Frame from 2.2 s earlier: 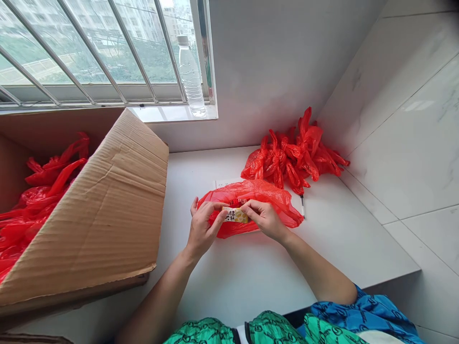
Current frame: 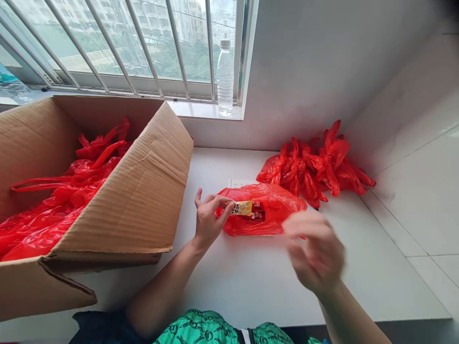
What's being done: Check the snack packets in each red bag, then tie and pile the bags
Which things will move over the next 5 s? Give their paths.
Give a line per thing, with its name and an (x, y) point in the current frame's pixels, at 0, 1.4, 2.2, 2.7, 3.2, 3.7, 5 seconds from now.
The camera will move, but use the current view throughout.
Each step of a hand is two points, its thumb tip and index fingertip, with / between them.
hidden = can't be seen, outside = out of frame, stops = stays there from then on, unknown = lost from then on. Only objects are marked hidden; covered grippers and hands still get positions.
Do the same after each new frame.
yellow snack packet: (242, 207) (250, 209) (250, 217) (252, 218) hidden hidden hidden
left hand: (234, 205)/(232, 207) (244, 215)/(245, 205) (244, 215)/(244, 217) (244, 216)/(244, 218) (241, 215)/(239, 219) (239, 214)/(236, 208) (236, 214)/(240, 208)

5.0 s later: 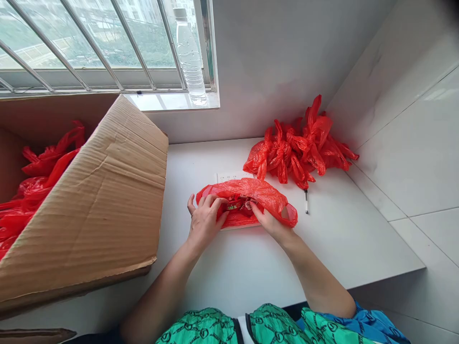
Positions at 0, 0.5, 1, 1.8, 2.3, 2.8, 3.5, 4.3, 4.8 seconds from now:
left hand: (224, 211)/(228, 204) (225, 205)/(225, 212) (226, 203)/(227, 199) (227, 208)/(228, 198) (228, 212)/(230, 198) (228, 212)/(231, 212) (208, 201)/(211, 195) (208, 212)/(202, 210) (175, 192)/(174, 182)
right hand: (251, 205)/(252, 195) (241, 210)/(236, 203) (239, 213)/(234, 204) (243, 206)/(237, 208) (240, 213)/(231, 208) (242, 215)/(237, 209) unknown

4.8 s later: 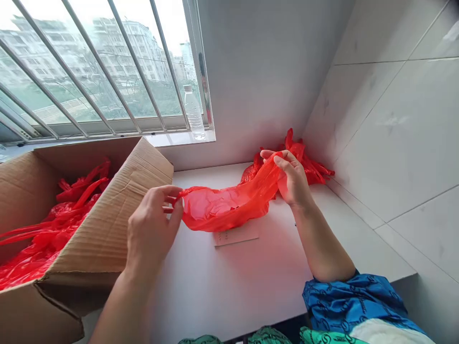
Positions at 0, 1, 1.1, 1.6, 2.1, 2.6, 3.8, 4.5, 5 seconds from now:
red plastic bag of snacks: (228, 205) (236, 214) (235, 214) (229, 220) (229, 222) (235, 221) stops
left hand: (181, 202)/(181, 195) (229, 196)/(231, 183) (224, 196)/(229, 185) (230, 198)/(234, 197) (199, 201)/(199, 200) (231, 216)/(231, 214) (232, 221)/(229, 209) stops
right hand: (275, 159)/(272, 164) (245, 171)/(235, 176) (241, 176)/(232, 183) (232, 195)/(240, 198) (271, 220)/(278, 230) (237, 222)/(237, 192) (233, 227)/(234, 202) (234, 229)/(234, 205) (233, 228)/(234, 206)

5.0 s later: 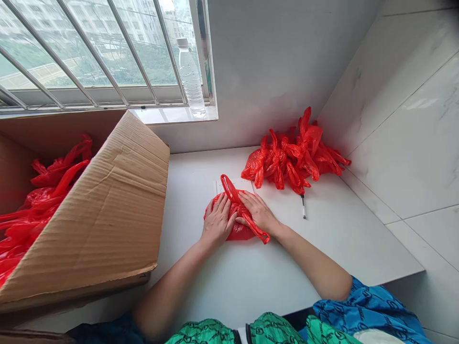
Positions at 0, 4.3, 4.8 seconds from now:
left hand: (235, 212)/(231, 198) (216, 279)/(224, 266) (241, 244)/(245, 248)
right hand: (236, 219)/(237, 195) (268, 188)/(263, 186) (256, 165)/(259, 163)

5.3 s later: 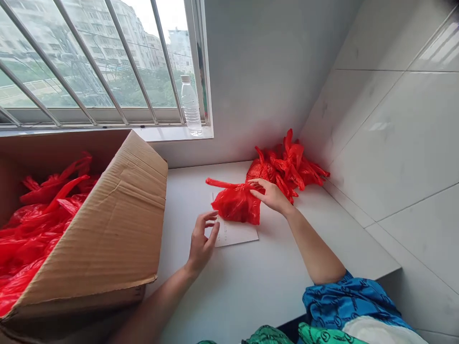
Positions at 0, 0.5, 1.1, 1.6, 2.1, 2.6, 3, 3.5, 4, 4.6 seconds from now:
knotted red plastic bag: (237, 203) (237, 212) (236, 212) (236, 212) (245, 224) (241, 213) (236, 216) stops
left hand: (217, 225)/(218, 216) (235, 210)/(235, 197) (234, 213)/(232, 200) (234, 212)/(233, 201) (232, 211)/(232, 198) (235, 213)/(234, 190) (232, 211)/(236, 200) (234, 212)/(232, 201) (234, 216)/(231, 201) (230, 212)/(229, 201)
right hand: (253, 192)/(249, 185) (238, 211)/(239, 195) (235, 219)/(239, 199) (235, 219)/(239, 200) (246, 209)/(247, 206) (253, 201)/(253, 185) (245, 207)/(241, 195) (229, 228)/(236, 195) (234, 218)/(233, 201) (243, 209)/(240, 199)

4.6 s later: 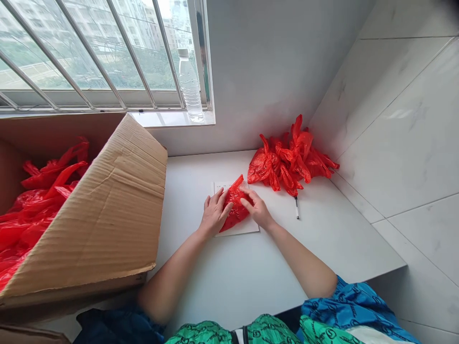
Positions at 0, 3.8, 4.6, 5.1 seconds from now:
knotted red plastic bag: (263, 167) (263, 167) (257, 164) (245, 185)
left hand: (230, 202)/(228, 190) (220, 256)/(226, 249) (227, 234)/(230, 238) (220, 220)/(221, 210)
right hand: (242, 199)/(240, 188) (230, 212)/(226, 213) (254, 176)/(258, 168) (267, 173)/(257, 178)

